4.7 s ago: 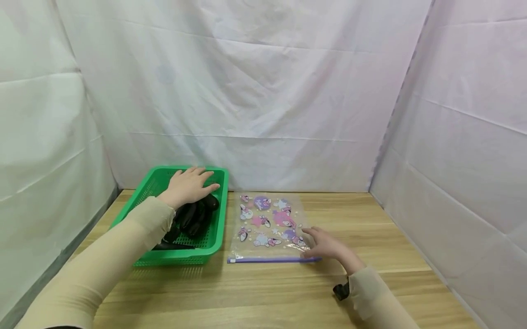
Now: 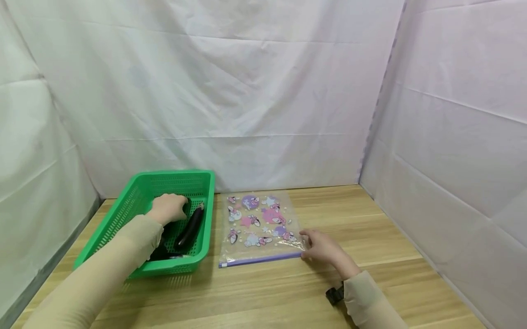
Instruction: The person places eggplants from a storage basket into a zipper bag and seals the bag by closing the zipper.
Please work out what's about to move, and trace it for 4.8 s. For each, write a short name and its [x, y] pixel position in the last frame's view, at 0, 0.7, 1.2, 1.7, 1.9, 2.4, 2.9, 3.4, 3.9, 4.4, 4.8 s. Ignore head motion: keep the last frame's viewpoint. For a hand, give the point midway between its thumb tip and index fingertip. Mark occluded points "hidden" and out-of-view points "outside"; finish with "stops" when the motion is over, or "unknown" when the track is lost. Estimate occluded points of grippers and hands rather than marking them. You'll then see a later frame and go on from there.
dark purple eggplant: [174, 207] [172, 206] [169, 205] [168, 202] [168, 202] [168, 202] [166, 200] [166, 199] [168, 196] [173, 196] [178, 197]
left hand: [183, 211] [181, 205] [178, 202] [175, 199] [175, 199] [175, 198] [173, 196] [174, 195] [176, 193] [180, 194] [185, 196]

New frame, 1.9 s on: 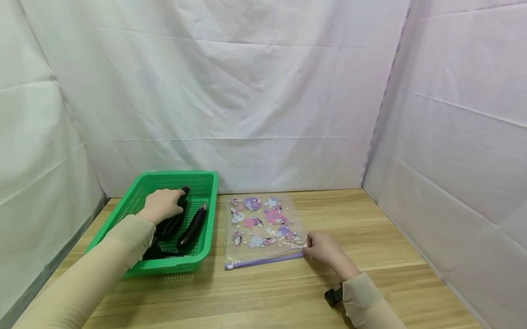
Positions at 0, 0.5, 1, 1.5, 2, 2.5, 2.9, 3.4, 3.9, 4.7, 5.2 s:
dark purple eggplant: [172, 204] [172, 203] [170, 201] [171, 200] [172, 198] [178, 198] [183, 199] [184, 201] [186, 203] [193, 207] [203, 212]
left hand: [179, 200] [179, 199] [177, 197] [179, 197] [181, 195] [185, 196] [189, 198] [190, 199] [193, 201] [200, 205] [209, 211]

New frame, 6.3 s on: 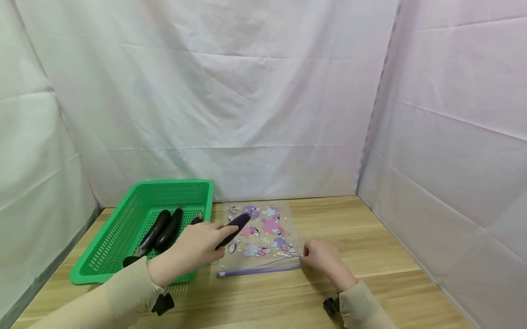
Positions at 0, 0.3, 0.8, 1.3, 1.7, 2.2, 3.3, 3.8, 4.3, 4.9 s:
dark purple eggplant: [224, 239] [236, 247] [251, 266] [260, 275] [263, 278] [262, 276] [265, 273] [269, 270] [272, 268] [275, 266]
left hand: [230, 239] [242, 249] [257, 271] [265, 282] [267, 286] [266, 285] [268, 281] [271, 278] [275, 274] [280, 269]

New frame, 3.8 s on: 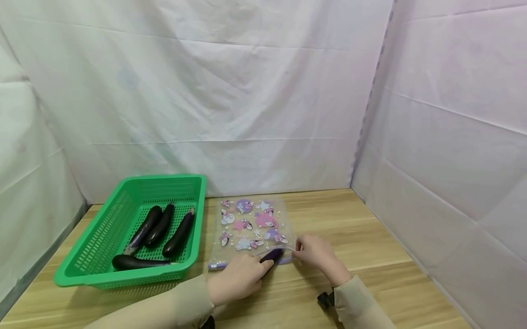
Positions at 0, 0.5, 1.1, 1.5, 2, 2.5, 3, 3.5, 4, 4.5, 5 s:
dark purple eggplant: [263, 266] [266, 263] [269, 261] [270, 260] [271, 257] [273, 251] [273, 254] [275, 254] [276, 252] [277, 250] [280, 245]
left hand: [265, 274] [269, 270] [274, 265] [277, 264] [278, 258] [277, 257] [278, 262] [271, 273] [273, 270] [275, 266] [279, 264]

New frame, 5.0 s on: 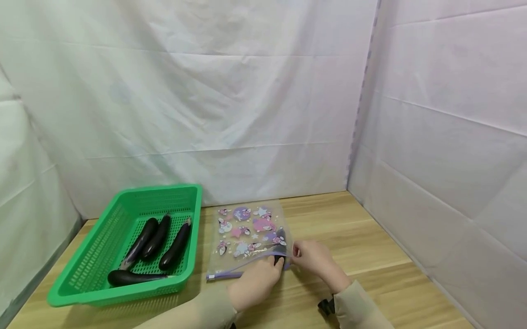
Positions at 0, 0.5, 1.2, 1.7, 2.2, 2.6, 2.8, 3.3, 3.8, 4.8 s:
dark purple eggplant: [279, 251] [280, 247] [281, 243] [282, 239] [282, 236] stops
left hand: [278, 270] [279, 267] [282, 264] [281, 265] [281, 261] [282, 262] [281, 260] [284, 257] [285, 258] [279, 283]

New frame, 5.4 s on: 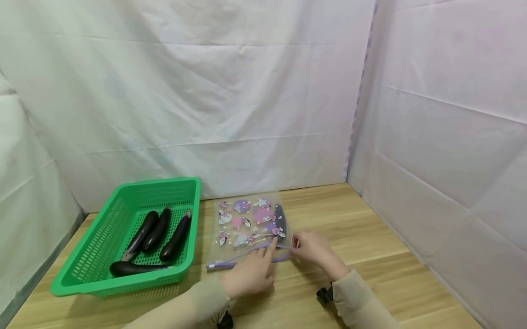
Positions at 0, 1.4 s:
left hand: [275, 261] [282, 283]

